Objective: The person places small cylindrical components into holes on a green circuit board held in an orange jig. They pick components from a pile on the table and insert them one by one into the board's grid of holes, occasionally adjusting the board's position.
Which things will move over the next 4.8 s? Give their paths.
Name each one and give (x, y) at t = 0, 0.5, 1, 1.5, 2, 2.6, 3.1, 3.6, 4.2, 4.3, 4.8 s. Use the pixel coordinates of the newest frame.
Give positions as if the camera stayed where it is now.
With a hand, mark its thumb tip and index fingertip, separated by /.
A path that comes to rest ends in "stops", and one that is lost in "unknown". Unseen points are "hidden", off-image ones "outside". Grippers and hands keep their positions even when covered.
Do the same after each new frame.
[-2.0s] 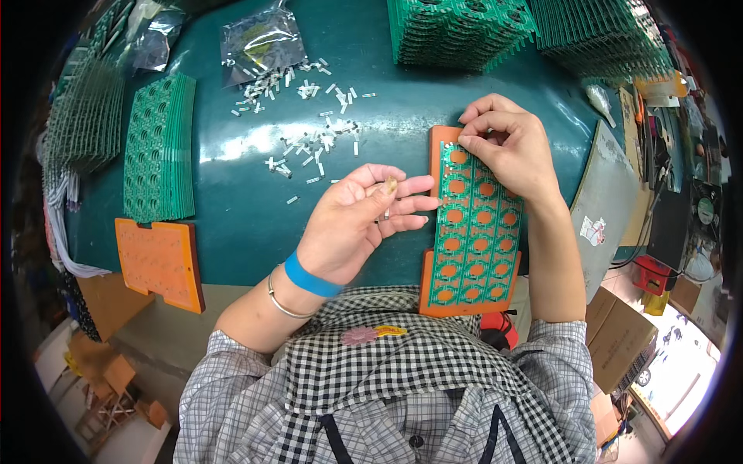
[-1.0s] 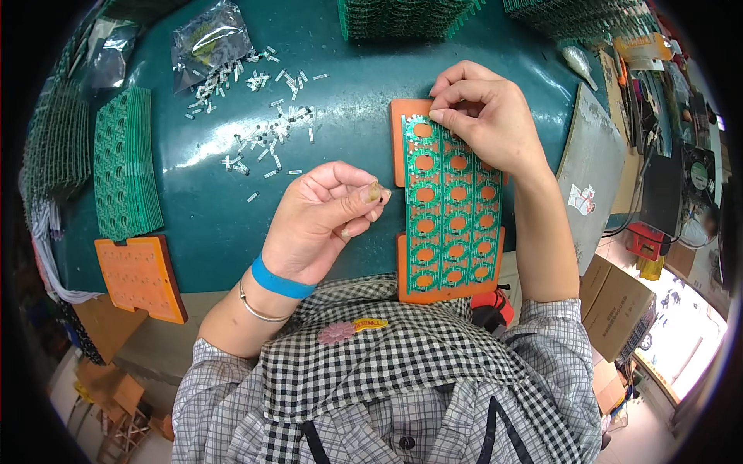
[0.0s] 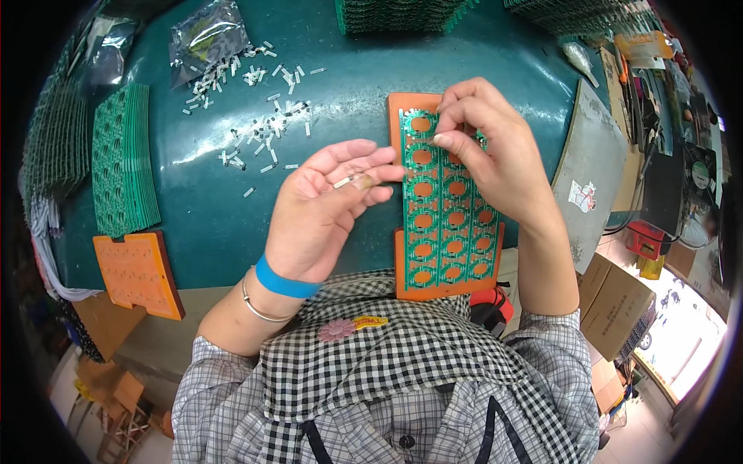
small white cylindrical component: (344, 182) (339, 192) (364, 193) (390, 194) (406, 209) (433, 170) hidden hidden hidden hidden hidden
small white cylindrical component: hidden hidden hidden hidden hidden (348, 210) (340, 207) (354, 222) (405, 222) (407, 231) (435, 205)
left hand: (363, 173)/(375, 144) (362, 175)/(370, 146) (369, 189)/(382, 168) (382, 200)/(390, 185) (399, 217)/(395, 176) (341, 192)/(360, 162) (361, 205)/(377, 164) (374, 219)/(394, 179) (396, 224)/(406, 216) (398, 225)/(409, 218) (349, 207)/(371, 186)
right hand: (439, 139)/(446, 132) (439, 137)/(443, 132) (435, 133)/(442, 128) (428, 144)/(433, 134) (414, 209)/(423, 203) (442, 172)/(448, 166) (437, 186)/(441, 175) (398, 228)/(400, 222) (411, 227)/(422, 220) (414, 235)/(422, 229) (443, 206)/(453, 206)

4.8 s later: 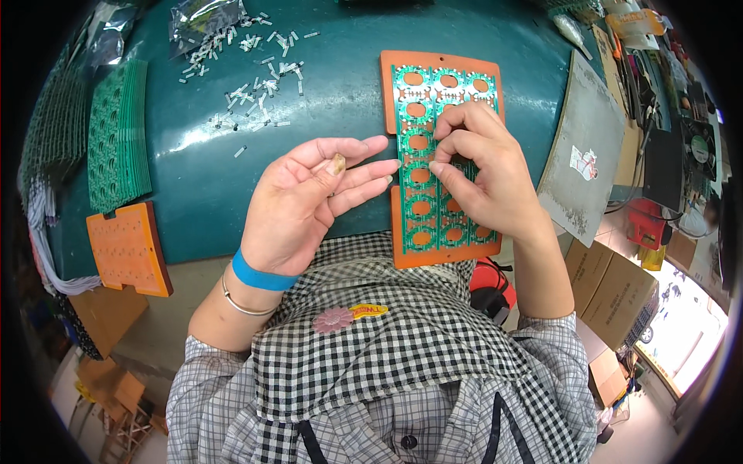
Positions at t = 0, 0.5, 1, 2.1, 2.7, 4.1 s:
small white cylindrical component: (322, 166) (326, 171) (331, 171) (400, 192) (430, 194) hidden
left hand: (340, 158)/(364, 140) (347, 164)/(369, 136) (353, 166)/(376, 135) (389, 191)/(389, 187) (370, 179)/(373, 182) (397, 222)/(399, 221)
right hand: (440, 164)/(451, 163) (434, 158)/(441, 152) (432, 165)/(433, 152) (408, 191)/(423, 186) (438, 196)/(444, 194) (411, 233)/(420, 220)

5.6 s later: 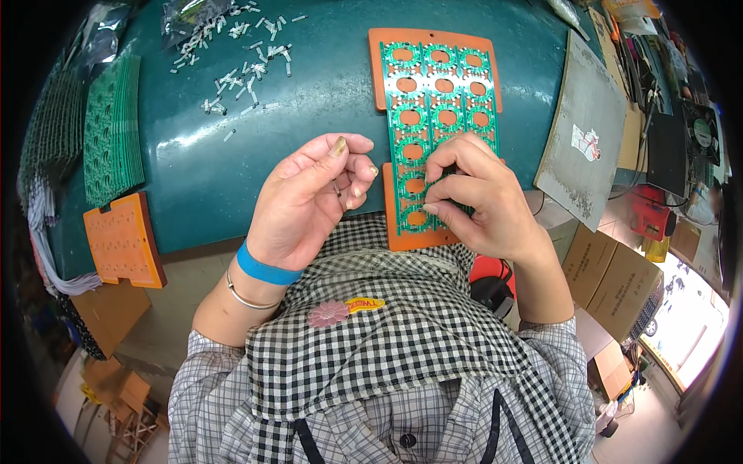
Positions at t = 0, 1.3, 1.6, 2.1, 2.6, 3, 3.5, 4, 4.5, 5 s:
small white cylindrical component: hidden (390, 161) (402, 151) (417, 99) (447, 51) (447, 50) (437, 54) hidden hidden hidden
small white cylindrical component: hidden hidden hidden hidden hidden hidden (368, 110) (394, 105) (458, 65) (449, 78)
left hand: (336, 143)/(367, 144) (358, 127)/(406, 131) (385, 151)/(394, 148) (406, 102)/(408, 91) (373, 98)/(382, 101) (361, 99)/(374, 95) (361, 93)/(367, 98) (383, 104)/(398, 110) (280, 57)/(265, 51) (273, 67)/(268, 61)
right hand: (435, 207)/(441, 200) (403, 167)/(403, 149) (407, 155)/(417, 137) (427, 93)/(436, 89) (454, 52)/(459, 48) (454, 52)/(460, 48) (442, 56)/(446, 46) (415, 113)/(418, 99) (461, 66)/(470, 63) (457, 80)/(463, 75)

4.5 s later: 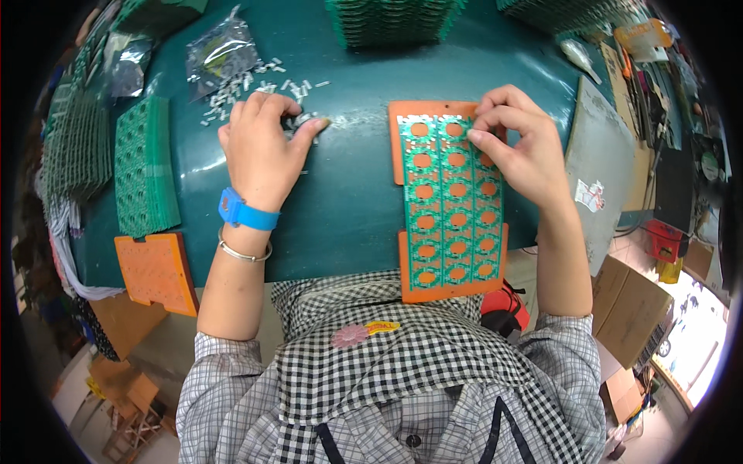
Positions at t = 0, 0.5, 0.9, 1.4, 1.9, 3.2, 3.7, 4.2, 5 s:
small white cylindrical component: (470, 132) (462, 144) (457, 143) (455, 144) (460, 144) (456, 149) hidden hidden hidden
small white cylindrical component: hidden hidden hidden (321, 134) (371, 175) (381, 193) (419, 222) (468, 173) (460, 181)
left hand: (306, 117)/(292, 111) (300, 127)/(295, 122) (297, 127)/(297, 118) (313, 143)/(315, 125) (360, 179)/(361, 159) (368, 197)/(370, 179) (410, 226)/(408, 209) (310, 143)/(306, 141) (367, 193)/(367, 164)
right hand: (474, 133)/(482, 130) (469, 146)/(475, 142) (461, 144)/(467, 135) (458, 144)/(465, 135) (464, 142)/(469, 134) (460, 149)/(463, 138) (430, 226)/(434, 220) (475, 174)/(479, 169) (467, 182)/(469, 174)

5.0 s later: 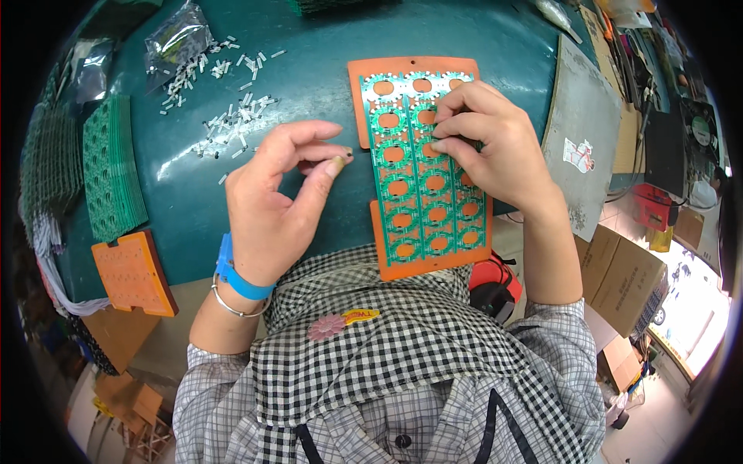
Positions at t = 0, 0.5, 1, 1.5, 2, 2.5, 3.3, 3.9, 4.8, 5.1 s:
small white cylindrical component: (347, 155) (438, 175) (445, 170) (436, 172) hidden hidden hidden hidden hidden hidden
small white cylindrical component: hidden hidden hidden (297, 171) (382, 194) (456, 176) (446, 200) (440, 199) hidden hidden
small white cylindrical component: hidden hidden hidden hidden hidden hidden hidden (349, 193) (453, 216) (446, 228)
left hand: (330, 162)/(326, 130) (310, 183)/(308, 175) (237, 170)/(226, 171) (290, 173)/(287, 162) (367, 200)/(360, 154) (245, 119)/(242, 106) (278, 141)/(272, 147) (340, 190)/(335, 189) (251, 149)/(246, 144) (248, 146)/(238, 144)
right hand: (442, 143)/(443, 133) (445, 173)/(451, 169) (454, 171)/(458, 163) (444, 173)/(449, 164) (398, 210)/(405, 191) (463, 177)/(471, 172) (458, 197)/(465, 195) (446, 201)/(452, 192) (457, 214)/(467, 208) (452, 226)/(461, 222)

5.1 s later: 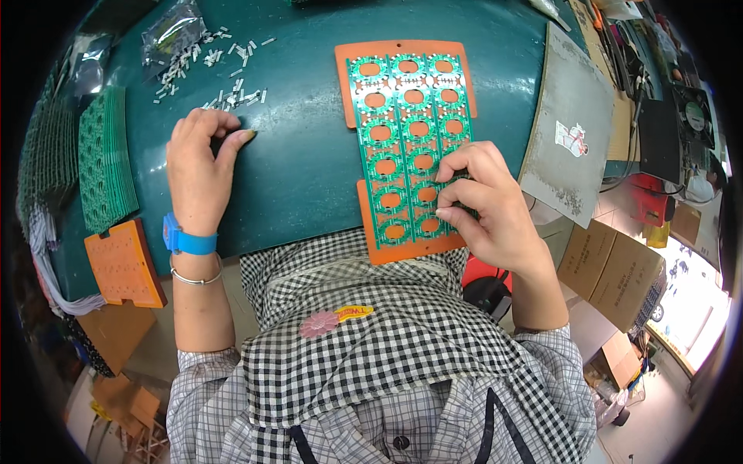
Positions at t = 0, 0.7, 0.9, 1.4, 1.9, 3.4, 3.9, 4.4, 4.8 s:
small white cylindrical component: hidden hidden hidden (252, 135) (265, 142) (335, 176) (388, 179) (390, 168) (452, 71)
left hand: (239, 132)/(229, 129) (228, 121)/(222, 122) (231, 124)/(225, 125) (246, 132)/(256, 119) (257, 140)/(266, 127) (326, 175)/(328, 159) (377, 181)/(388, 168) (379, 177)/(378, 170) (227, 124)/(206, 90)
right hand: (444, 210)/(453, 204) (440, 214)/(450, 204) (438, 213)/(448, 203) (438, 214)/(448, 206) (438, 212)/(447, 206) (437, 224)/(443, 206) (396, 199)/(413, 190) (401, 172)/(407, 167) (458, 83)/(465, 83)

